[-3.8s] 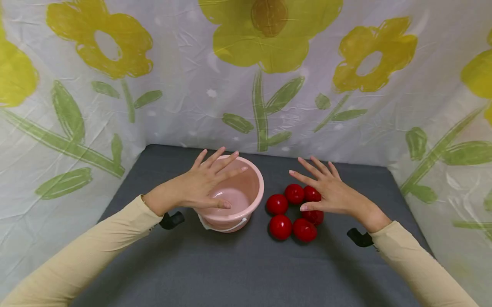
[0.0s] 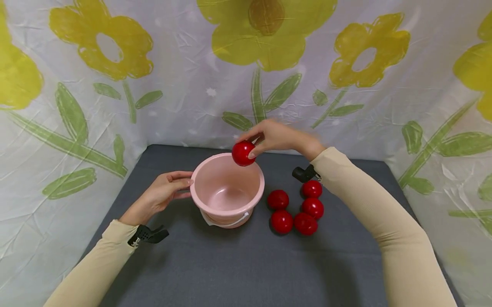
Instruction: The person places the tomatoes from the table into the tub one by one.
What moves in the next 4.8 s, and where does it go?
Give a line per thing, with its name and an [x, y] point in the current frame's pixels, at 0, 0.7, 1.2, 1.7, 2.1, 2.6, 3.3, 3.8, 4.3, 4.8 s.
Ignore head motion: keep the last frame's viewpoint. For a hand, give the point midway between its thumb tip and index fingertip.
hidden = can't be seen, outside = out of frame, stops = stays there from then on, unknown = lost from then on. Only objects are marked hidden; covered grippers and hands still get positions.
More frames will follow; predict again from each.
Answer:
red tomato: [244, 153] [215, 171] [210, 181] [207, 188] [232, 207] stops
right hand: [238, 150] [209, 166] [203, 178] [200, 185] [201, 183] [207, 175] [246, 158] [268, 173] [271, 191] [269, 199]

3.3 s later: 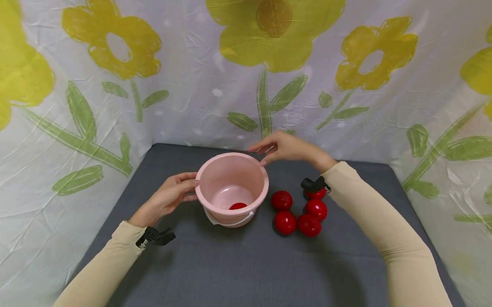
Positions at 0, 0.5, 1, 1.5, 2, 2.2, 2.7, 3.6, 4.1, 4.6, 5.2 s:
red tomato: [281, 201] [281, 201] [281, 201] [280, 201] [280, 201] [281, 197] [284, 169] [238, 162] [222, 176] [219, 187] [243, 193]
right hand: [251, 158] [273, 173] [275, 192] [273, 199] [273, 198] [273, 194] [276, 168] [229, 158] [212, 173] [209, 184] [209, 183]

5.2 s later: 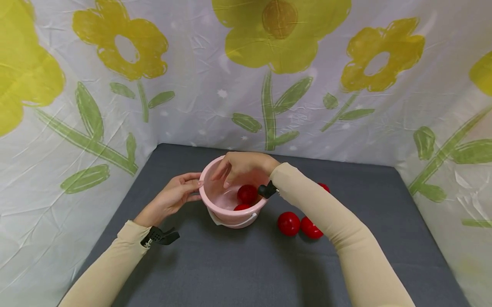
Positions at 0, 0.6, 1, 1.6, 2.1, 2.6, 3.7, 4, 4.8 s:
red tomato: [324, 188] [324, 188] [324, 188] [324, 188] [324, 188] [321, 193] [321, 180] [314, 176] [275, 157]
right hand: [213, 183] [226, 169] [247, 158] [286, 167] [307, 182] [309, 190] [311, 177] [305, 172] [266, 154]

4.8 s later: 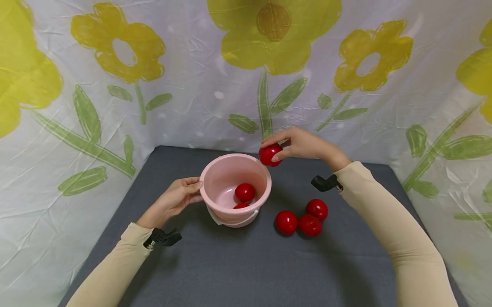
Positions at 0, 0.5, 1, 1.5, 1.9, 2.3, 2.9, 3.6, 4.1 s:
red tomato: [271, 154] [238, 158] [224, 169] [221, 180] [220, 193] [224, 201] stops
right hand: [263, 153] [229, 157] [214, 167] [211, 180] [210, 184] [210, 183] [228, 164] [281, 164] [307, 191]

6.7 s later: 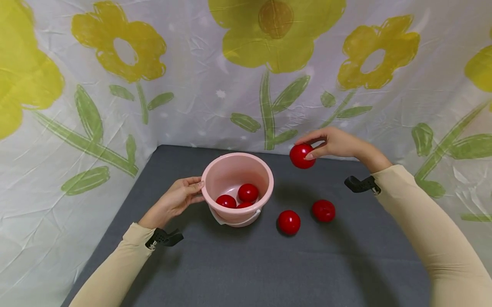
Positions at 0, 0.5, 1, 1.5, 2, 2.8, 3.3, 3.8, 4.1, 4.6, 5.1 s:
red tomato: [302, 155] [263, 150] [235, 159] [227, 175] [228, 183] [235, 193] stops
right hand: [296, 151] [256, 145] [226, 153] [218, 169] [217, 179] [218, 180] [236, 164] [287, 155] [307, 167] [315, 194] [314, 205]

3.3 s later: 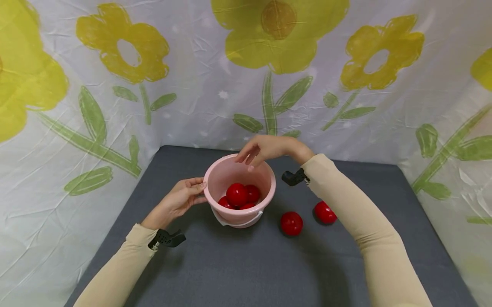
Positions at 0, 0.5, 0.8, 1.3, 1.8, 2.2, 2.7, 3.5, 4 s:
red tomato: [325, 213] [325, 213] [325, 213] [325, 213] [328, 212] [328, 211] [330, 205] [324, 169] [292, 149]
right hand: [239, 164] [289, 156] [310, 168] [318, 196] [317, 206] [318, 208] [320, 200] [315, 166] [285, 147]

